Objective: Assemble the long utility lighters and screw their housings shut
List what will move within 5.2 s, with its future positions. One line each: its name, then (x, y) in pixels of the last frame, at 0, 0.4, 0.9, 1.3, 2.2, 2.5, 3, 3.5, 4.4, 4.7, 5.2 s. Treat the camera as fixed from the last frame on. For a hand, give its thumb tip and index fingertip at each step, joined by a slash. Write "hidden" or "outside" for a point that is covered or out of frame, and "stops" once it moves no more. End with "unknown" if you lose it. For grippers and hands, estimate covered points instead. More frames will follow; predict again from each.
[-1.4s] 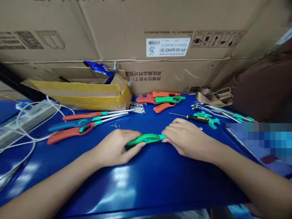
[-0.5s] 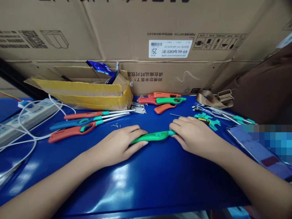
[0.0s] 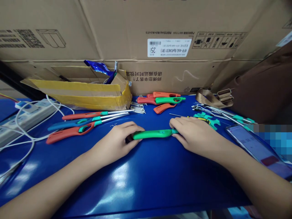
green utility lighter with metal nozzle: (163, 133) (161, 131) (161, 135) (162, 133) (166, 144) (165, 144) (164, 148) (171, 147) (173, 144) stops
black and yellow screwdriver: (195, 118) (195, 118) (195, 118) (195, 118) (175, 114) (158, 123) (130, 127) (149, 120) (170, 120) (178, 118) (176, 123)
small silver screw: hidden hidden hidden hidden hidden hidden (115, 127) (128, 121) (144, 128) (146, 132) (148, 137)
left hand: (141, 138)/(146, 134) (144, 138)/(146, 133) (144, 141)/(148, 137) (147, 144)/(149, 130) (147, 150)/(151, 141) (150, 154)/(154, 143) (147, 157)/(154, 146) (150, 158)/(157, 144) (144, 127)/(147, 128) (148, 133)/(147, 133) (149, 139)/(150, 141)
right hand: (176, 133)/(175, 131) (174, 131)/(175, 133) (168, 138)/(170, 138) (169, 133)/(170, 135) (178, 117)/(176, 117) (163, 125)/(159, 124) (144, 126)/(142, 124) (160, 111)/(162, 112) (178, 111)/(179, 115) (187, 103)/(188, 114) (183, 105)/(185, 116)

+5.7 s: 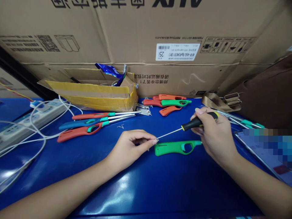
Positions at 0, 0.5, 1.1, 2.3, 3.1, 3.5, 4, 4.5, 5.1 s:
green utility lighter with metal nozzle: (182, 147) (182, 147) (182, 147) (179, 151) (176, 151) (176, 153) (175, 152) (175, 153) (172, 153)
black and yellow screwdriver: (188, 126) (189, 128) (191, 129) (190, 140) (187, 144) (184, 146) (184, 146) (183, 147) (187, 142)
left hand: (158, 142)/(159, 143) (159, 144)/(159, 146) (160, 147)/(160, 149) (167, 164)/(170, 148) stops
right hand: (193, 108)/(195, 119) (194, 112)/(197, 119) (196, 116)/(198, 111) (185, 134)/(187, 130) (182, 142)/(186, 136) (179, 145)/(183, 137) (178, 148)/(182, 140) (179, 146)/(182, 139) (172, 145)/(179, 128)

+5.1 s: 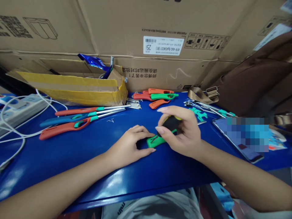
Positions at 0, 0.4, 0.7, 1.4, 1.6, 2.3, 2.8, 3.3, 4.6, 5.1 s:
green utility lighter with metal nozzle: (160, 140) (159, 139) (166, 136) (166, 136) (167, 137) (167, 137) (164, 138) (158, 140) (156, 141) (159, 140)
black and yellow screwdriver: (168, 125) (157, 120) (160, 123) (159, 125) (161, 128) (162, 128) (158, 128) (165, 127) (160, 132) (159, 131)
right hand: (157, 130)/(161, 112) (149, 127)/(145, 108) (160, 122)/(154, 103) (163, 124)/(154, 109) (172, 131)/(153, 115) (168, 127)/(151, 112) (164, 129)/(151, 115) (154, 132)/(152, 118) (164, 137)/(154, 124) unknown

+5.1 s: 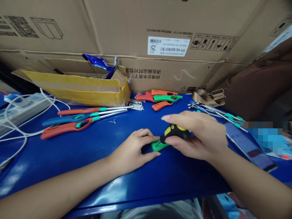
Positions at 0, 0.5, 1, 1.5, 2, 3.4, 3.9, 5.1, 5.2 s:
green utility lighter with metal nozzle: (162, 144) (166, 143) (166, 143) (165, 142) (165, 143) (176, 141) (165, 143) (173, 135) (163, 143)
black and yellow screwdriver: (164, 137) (162, 135) (165, 132) (163, 131) (163, 137) (164, 138) (161, 129) (164, 132) (162, 133)

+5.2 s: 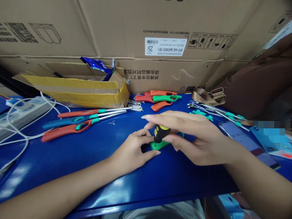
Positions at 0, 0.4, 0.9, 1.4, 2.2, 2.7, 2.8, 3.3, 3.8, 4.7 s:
green utility lighter with metal nozzle: (162, 144) (173, 137) (169, 137) (162, 144) (136, 155) (90, 122) (86, 114) (87, 104) (89, 108) (97, 108)
black and yellow screwdriver: (159, 134) (161, 133) (156, 136) (176, 108) (174, 119) (179, 120) (178, 120) (177, 121) (177, 122) (185, 115)
left hand: (161, 152)/(162, 144) (161, 152)/(162, 145) (160, 151)/(161, 145) (139, 151)/(147, 143) (132, 161)/(141, 153) (88, 120)/(97, 120) (85, 113)/(90, 114) (79, 104)/(84, 104) (88, 109)/(85, 111) (104, 124)/(106, 115)
right hand: (164, 138)/(147, 123) (157, 140)/(151, 126) (161, 139)/(148, 129) (183, 109)/(192, 92) (182, 122)/(180, 119) (186, 124)/(181, 122) (185, 125)/(181, 122) (184, 125)/(180, 124) (183, 127)/(180, 126) (186, 122)/(183, 118)

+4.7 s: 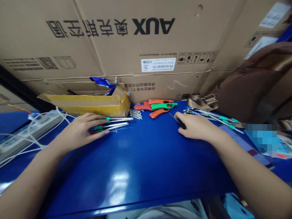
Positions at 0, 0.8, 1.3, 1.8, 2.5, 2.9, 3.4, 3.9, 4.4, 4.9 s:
green utility lighter with metal nozzle: (103, 119) (72, 121) stops
black and yellow screwdriver: (178, 121) (186, 118) hidden hidden (193, 124) stops
green lighter housing without nozzle: (163, 106) (163, 106) (163, 106) (162, 107) (151, 127) (145, 133) (145, 133) (145, 133) (145, 133) (152, 133)
bunch of red and blue utility lighters: (98, 128) (98, 128) (98, 128) (98, 128) (98, 128) (98, 128) (84, 131) (83, 131) (83, 133) (85, 131)
left hand: (108, 132)/(110, 124) (114, 129)/(115, 125) (148, 147)/(151, 146) (143, 144)/(143, 143) (103, 131)/(112, 122) (103, 131)/(112, 122) (104, 129)/(109, 122) (103, 125)/(107, 119) (104, 130)/(110, 124) (142, 141)/(145, 128)
right hand: (181, 128)/(179, 123) (190, 123)/(185, 121) (192, 122)/(185, 123) (173, 109)/(171, 105) (166, 128)/(166, 130) (137, 125)/(138, 120) unknown

